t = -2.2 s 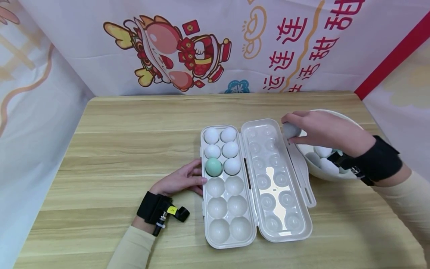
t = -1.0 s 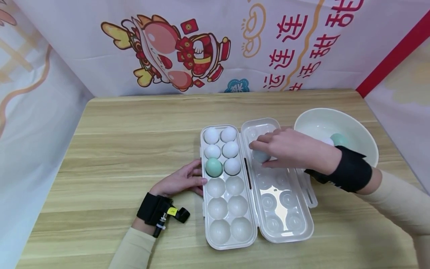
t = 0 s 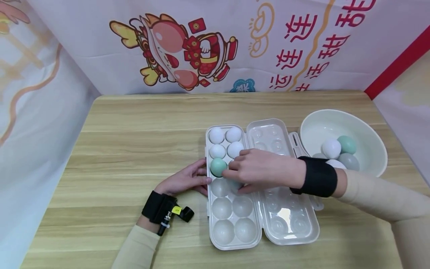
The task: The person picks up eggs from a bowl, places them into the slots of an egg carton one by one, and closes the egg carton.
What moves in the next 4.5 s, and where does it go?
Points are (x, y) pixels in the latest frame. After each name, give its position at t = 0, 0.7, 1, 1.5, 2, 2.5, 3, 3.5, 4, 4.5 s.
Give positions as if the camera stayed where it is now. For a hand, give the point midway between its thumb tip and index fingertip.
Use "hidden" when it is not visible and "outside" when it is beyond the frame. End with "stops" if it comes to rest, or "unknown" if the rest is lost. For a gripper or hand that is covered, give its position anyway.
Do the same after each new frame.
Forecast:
grey egg: (234, 184) (217, 190) (217, 191) (217, 193) (217, 193) (217, 193) (217, 193) (220, 188) stops
right hand: (231, 184) (212, 187) (214, 191) (213, 192) (215, 192) (214, 191) (215, 191) (221, 180) (236, 169) (252, 161)

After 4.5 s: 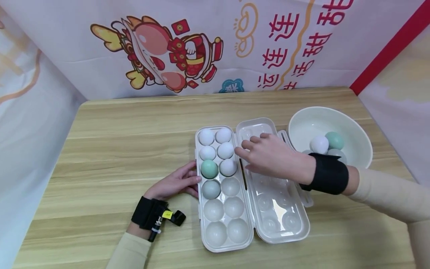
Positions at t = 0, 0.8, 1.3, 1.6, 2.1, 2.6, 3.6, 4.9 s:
white egg: (319, 144) (319, 144) (319, 144) (319, 144) (319, 144) (319, 144) (319, 148) (311, 138)
right hand: (241, 161) (265, 147) (279, 139) (288, 137) (301, 129) (306, 135) (308, 146) (301, 143)

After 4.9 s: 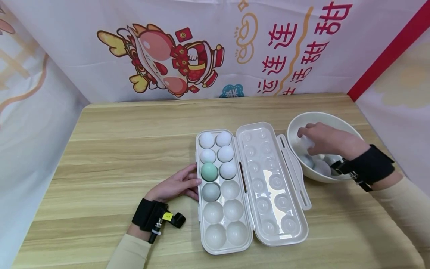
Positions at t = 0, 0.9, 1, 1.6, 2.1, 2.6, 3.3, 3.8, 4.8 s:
white egg: (308, 142) (297, 143) (294, 144) (276, 150) (259, 163) (246, 170) (230, 191) (229, 193) (230, 189)
right hand: (299, 147) (287, 150) (285, 150) (271, 154) (253, 166) (242, 171) (230, 189) (226, 192) (231, 186)

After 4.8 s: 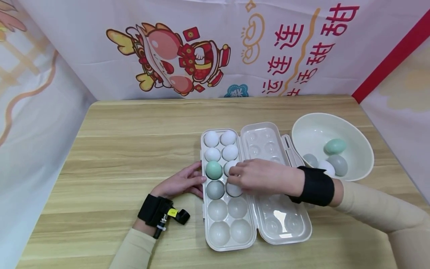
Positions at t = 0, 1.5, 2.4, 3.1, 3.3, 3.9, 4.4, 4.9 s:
right hand: (235, 184) (279, 147) (303, 142) (317, 142) (323, 143) (328, 146) (325, 149) (319, 145)

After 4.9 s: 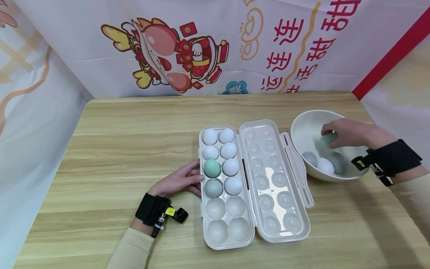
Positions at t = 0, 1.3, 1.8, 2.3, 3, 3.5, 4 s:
green egg: (329, 139) (313, 135) (305, 137) (299, 140) (282, 146) (270, 153) (265, 157)
right hand: (319, 143) (304, 140) (297, 143) (290, 145) (274, 150) (263, 156) (259, 160)

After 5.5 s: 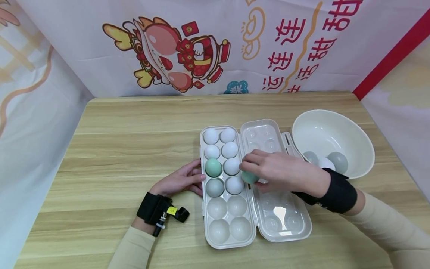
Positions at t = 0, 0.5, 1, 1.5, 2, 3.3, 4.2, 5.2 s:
green egg: (250, 176) (242, 189) (232, 204) (220, 215) (218, 214) (217, 208) stops
right hand: (245, 177) (237, 190) (229, 203) (219, 211) (213, 211) (215, 202) (232, 169) (299, 124)

